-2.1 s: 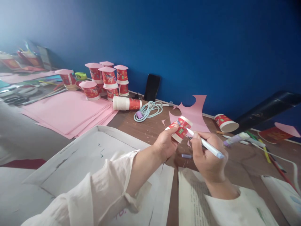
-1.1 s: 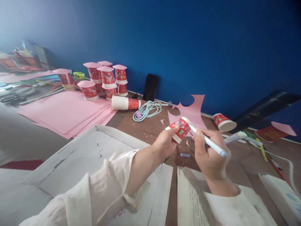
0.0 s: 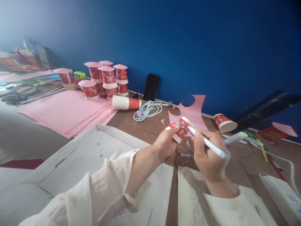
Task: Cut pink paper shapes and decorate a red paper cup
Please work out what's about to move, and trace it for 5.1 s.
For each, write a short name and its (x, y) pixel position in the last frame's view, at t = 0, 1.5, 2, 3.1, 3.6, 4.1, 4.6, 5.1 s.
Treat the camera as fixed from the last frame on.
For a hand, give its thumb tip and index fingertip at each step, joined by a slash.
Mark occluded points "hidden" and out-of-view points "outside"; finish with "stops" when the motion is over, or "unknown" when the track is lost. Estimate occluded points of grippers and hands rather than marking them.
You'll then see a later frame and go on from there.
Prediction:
red patterned paper cup: (180, 129) (179, 128) (180, 128) (186, 128) (182, 128) stops
white marker with lavender end: (207, 142) (205, 142) (216, 141) (204, 136) (218, 137) (216, 141) (214, 140) (214, 140)
left hand: (180, 125)/(183, 125) (178, 125)/(179, 123) (176, 123)/(178, 123) (192, 131)/(193, 129) (182, 126)/(184, 125) stops
right hand: (197, 134)/(197, 133) (196, 134)/(196, 134) (206, 132)/(204, 126) (194, 129)/(193, 122) (207, 132)/(209, 122) (203, 135)/(202, 128) (201, 134)/(199, 127) (200, 133)/(198, 127)

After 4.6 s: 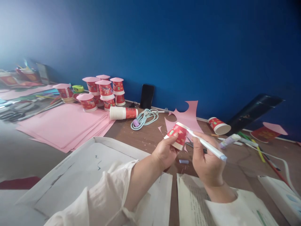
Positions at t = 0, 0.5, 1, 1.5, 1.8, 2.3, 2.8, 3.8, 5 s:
white marker with lavender end: (207, 145) (207, 145) (204, 145) (203, 146) (201, 146) (199, 147) (203, 148) (207, 145) (205, 144)
right hand: (195, 139)/(192, 133) (194, 139)/(191, 133) (192, 139)/(190, 135) (191, 140)/(189, 136) (189, 140)/(188, 137) (187, 140)/(186, 138) (190, 141)/(189, 137) (193, 139)/(192, 136) (193, 139)/(191, 137)

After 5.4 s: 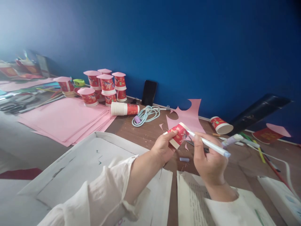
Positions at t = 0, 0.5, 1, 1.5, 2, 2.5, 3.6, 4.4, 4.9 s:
red patterned paper cup: (178, 135) (178, 135) (178, 134) (186, 134) (182, 133) stops
white marker with lavender end: (209, 144) (210, 144) (219, 144) (204, 142) (219, 143) (212, 146) (206, 145) (202, 145) (201, 144)
left hand: (177, 131)/(179, 130) (177, 130)/(179, 130) (176, 130)/(178, 130) (184, 133)/(187, 132) (183, 133)/(184, 134) (185, 133)/(185, 134) (184, 133)/(184, 134) (185, 134)/(183, 137) (186, 134)/(183, 137)
right hand: (197, 139)/(194, 136) (197, 139)/(194, 136) (206, 135)/(205, 129) (189, 136)/(193, 127) (207, 138)/(210, 127) (199, 139)/(198, 131) (195, 139)/(192, 135) (192, 139)/(190, 133) (191, 138)/(188, 133)

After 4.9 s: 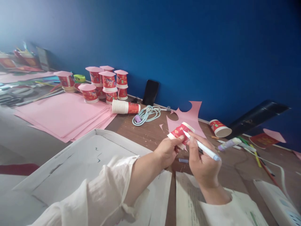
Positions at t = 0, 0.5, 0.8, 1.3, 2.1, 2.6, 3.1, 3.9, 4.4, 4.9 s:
white marker with lavender end: (202, 146) (204, 147) (206, 147) (212, 147) (210, 147) (208, 146) stops
right hand: (192, 140)/(189, 134) (194, 141)/(191, 135) (196, 141)/(192, 136) (201, 140)/(199, 133) (199, 140)/(197, 134) (197, 141)/(194, 135) stops

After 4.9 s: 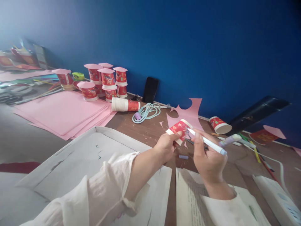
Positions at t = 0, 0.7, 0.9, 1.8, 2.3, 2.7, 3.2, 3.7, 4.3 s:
red patterned paper cup: (179, 131) (182, 127) (182, 127) (194, 131) (183, 122) stops
white marker with lavender end: (207, 142) (210, 140) (200, 138) (211, 136) (207, 144) (205, 143) (204, 142) stops
left hand: (182, 132)/(182, 131) (188, 131)/(186, 131) (189, 132)/(188, 133) (182, 131)/(184, 134) (181, 131)/(182, 132) (182, 132)/(185, 131) stops
right hand: (198, 136)/(194, 131) (202, 129)/(202, 127) (193, 131)/(192, 126) (206, 130)/(200, 124) (197, 140)/(197, 132) (195, 138)/(193, 133) (195, 138)/(193, 132) (192, 137)/(190, 133) (194, 137)/(191, 132)

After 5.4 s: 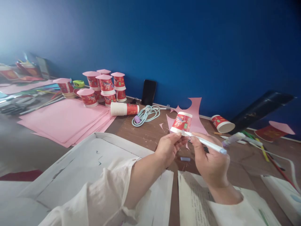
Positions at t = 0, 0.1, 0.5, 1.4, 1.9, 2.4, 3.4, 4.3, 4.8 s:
white marker with lavender end: (206, 143) (205, 142) (206, 142) (206, 142) (207, 142) (212, 142) (207, 142) (207, 142) (211, 143)

